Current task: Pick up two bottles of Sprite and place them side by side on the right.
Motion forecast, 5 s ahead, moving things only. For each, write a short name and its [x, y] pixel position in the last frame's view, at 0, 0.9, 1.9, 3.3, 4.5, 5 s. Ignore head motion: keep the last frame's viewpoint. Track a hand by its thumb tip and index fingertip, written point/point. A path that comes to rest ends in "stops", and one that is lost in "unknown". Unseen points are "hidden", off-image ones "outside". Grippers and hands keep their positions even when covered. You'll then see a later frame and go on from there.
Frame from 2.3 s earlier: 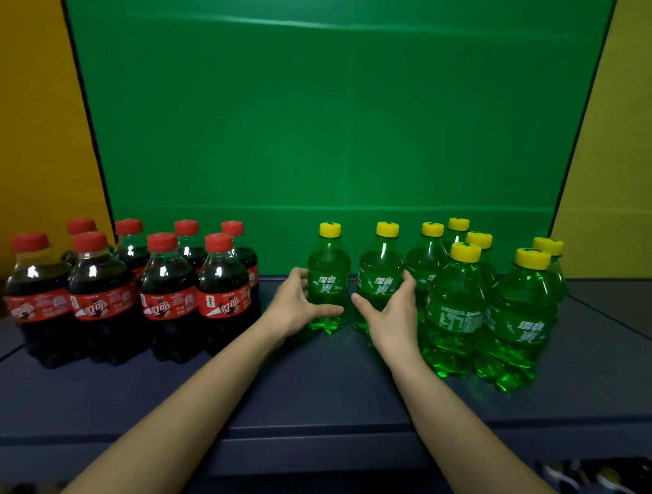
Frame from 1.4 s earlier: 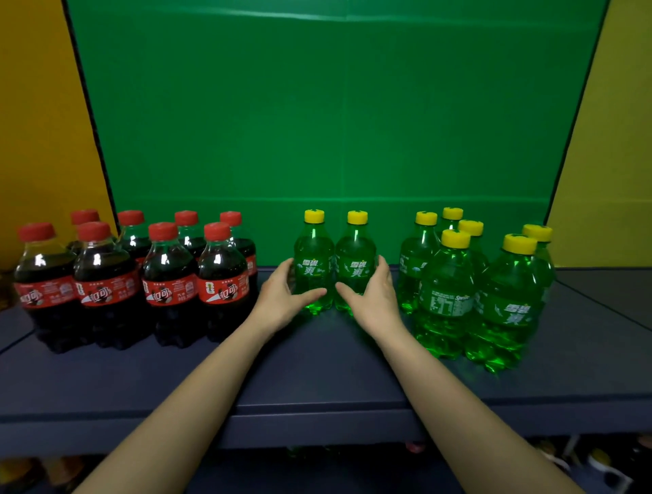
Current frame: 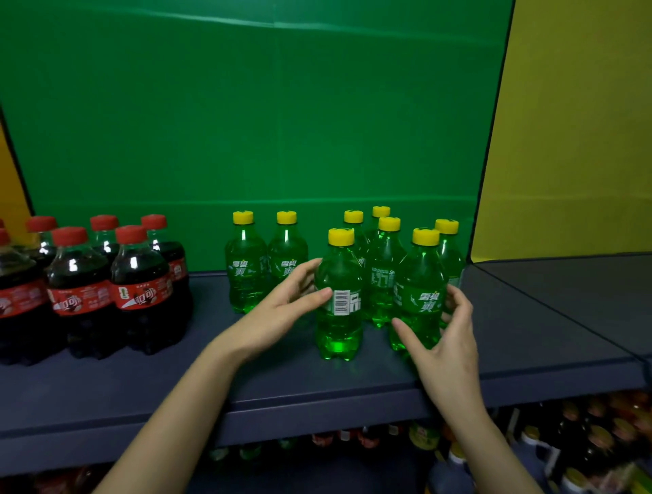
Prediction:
green Sprite bottle with yellow cap: [339, 295] [307, 296] [243, 288] [236, 284] stops
green Sprite bottle with yellow cap: [420, 294] [405, 296] [292, 283] [285, 283] stops
green Sprite bottle with yellow cap: [357, 247] [357, 247] [357, 247] [357, 247] [338, 260] [335, 261]
green Sprite bottle with yellow cap: [377, 236] [377, 236] [377, 236] [377, 236] [374, 259] [372, 260]
left hand: [336, 292]/[335, 260] [327, 332]/[293, 293] [256, 323]/[232, 285] [347, 314]/[343, 280] [350, 282]/[314, 256] [346, 284]/[310, 257]
right hand: [393, 319]/[443, 279] [376, 320]/[427, 279] [267, 306]/[312, 266] [358, 295]/[384, 257] [364, 281]/[384, 253] [362, 284]/[382, 254]

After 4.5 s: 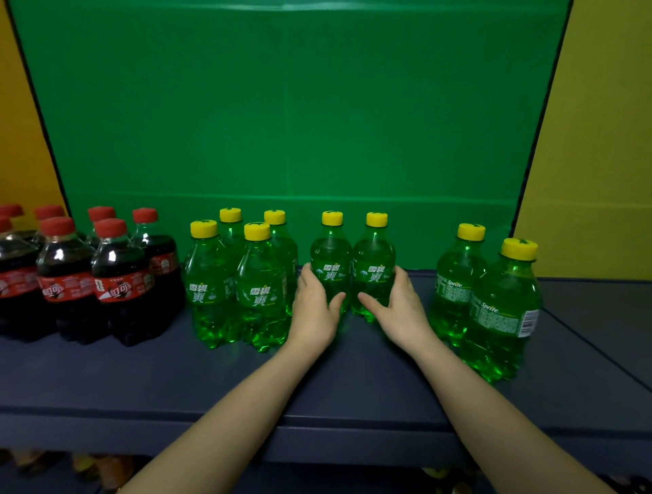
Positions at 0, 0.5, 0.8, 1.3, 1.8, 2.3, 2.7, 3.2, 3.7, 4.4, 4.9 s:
green Sprite bottle with yellow cap: [331, 266] [326, 267] [325, 267] [325, 266] [324, 255] stops
green Sprite bottle with yellow cap: [459, 285] [459, 285] [459, 285] [459, 285] [459, 285] [459, 285] [459, 282] [441, 299] [405, 300] [362, 304] [338, 299]
green Sprite bottle with yellow cap: [504, 311] [504, 311] [504, 311] [504, 311] [504, 311] [523, 315] [563, 311] [541, 310] [474, 308] [427, 305] [402, 303]
left hand: [342, 291]/[308, 259] [336, 293]/[302, 260] [332, 296]/[299, 262] [329, 287]/[298, 260] [318, 293]/[302, 274] [413, 323]/[390, 279] [508, 301]/[433, 263] [459, 331]/[438, 282] [430, 333]/[393, 280] [385, 345]/[358, 293] [350, 339]/[320, 291]
right hand: [358, 291]/[387, 262] [354, 296]/[384, 263] [367, 312]/[390, 269] [443, 386]/[423, 355] [534, 338]/[562, 311] [487, 340]/[528, 300] [530, 340]/[567, 301] [524, 345]/[546, 291] [453, 346]/[476, 297] [411, 339]/[428, 290] [385, 335]/[399, 288]

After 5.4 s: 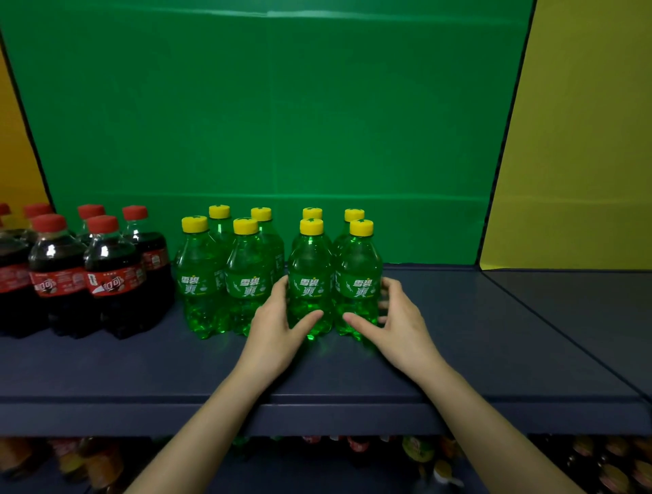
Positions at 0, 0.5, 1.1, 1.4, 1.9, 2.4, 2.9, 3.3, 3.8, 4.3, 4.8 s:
left hand: [321, 307]/[285, 263] [290, 315]/[274, 284] [225, 298]/[209, 262] [228, 297]/[194, 254] [177, 243]/[215, 247] [187, 229]/[230, 244] [181, 236]/[226, 249] [188, 237]/[229, 249] [176, 250]/[208, 253] outside outside
right hand: [340, 313]/[371, 274] [351, 306]/[378, 271] [331, 306]/[364, 257] [325, 304]/[361, 258] [335, 293]/[364, 258] [397, 248]/[362, 251] [385, 245]/[374, 251] [380, 253]/[371, 254] [384, 261]/[374, 253] [273, 303]/[257, 296] [64, 308]/[96, 266]

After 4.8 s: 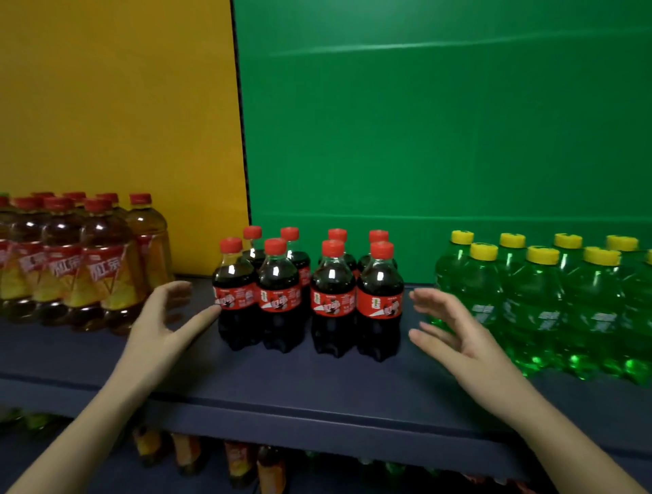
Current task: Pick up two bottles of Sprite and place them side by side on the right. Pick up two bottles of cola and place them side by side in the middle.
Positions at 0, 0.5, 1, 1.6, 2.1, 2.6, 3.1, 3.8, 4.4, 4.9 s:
cola bottle with red cap: [380, 301] [376, 301] [380, 302] [374, 303] [372, 302] [371, 303] [288, 306] hidden hidden hidden
iced black tea bottle with red cap: [113, 267] [113, 267] [113, 267] [113, 267] [113, 267] [113, 267] [113, 267] [113, 267] [98, 265] [114, 266]
left hand: [220, 310]/[198, 279] [227, 320]/[244, 264] [254, 324]/[250, 266] [258, 325]/[253, 269] [247, 328]/[242, 294] [238, 332]/[235, 302] outside outside [11, 287]/[16, 258] [3, 284]/[33, 252]
right hand: [410, 335]/[404, 293] [337, 323]/[372, 272] [357, 329]/[376, 285] [350, 329]/[373, 282] [364, 336]/[384, 304] [365, 337]/[393, 304] [224, 371]/[218, 358] [83, 301]/[116, 274] [68, 287]/[112, 263] [77, 291]/[133, 259]

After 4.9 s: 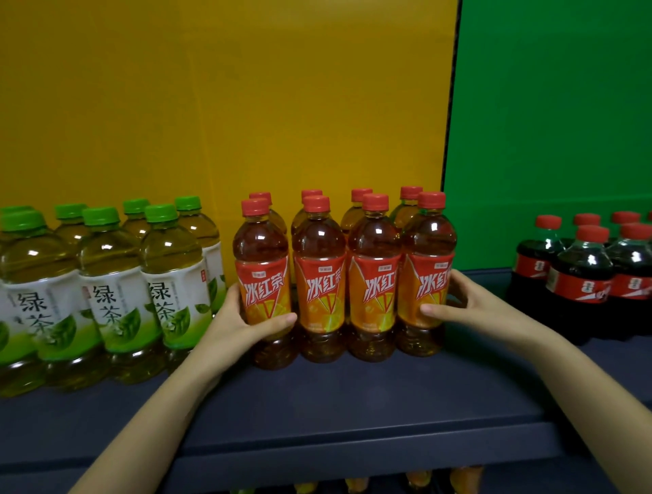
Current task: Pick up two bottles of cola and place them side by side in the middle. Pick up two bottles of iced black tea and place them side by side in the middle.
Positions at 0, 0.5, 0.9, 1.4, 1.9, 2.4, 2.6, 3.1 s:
green tea bottle with green cap: [8, 316] [8, 316] [8, 316] [8, 316] outside outside outside outside
left hand: [299, 317]/[265, 272] [298, 317]/[276, 277] [217, 354]/[210, 340] outside outside outside outside/[15, 293] outside/[16, 296]
right hand: [418, 310]/[418, 265] [415, 310]/[415, 268] [432, 324]/[428, 316] [204, 348]/[207, 312] [151, 337]/[189, 285] [136, 333]/[192, 284] [139, 331]/[201, 271] [137, 331]/[172, 289]

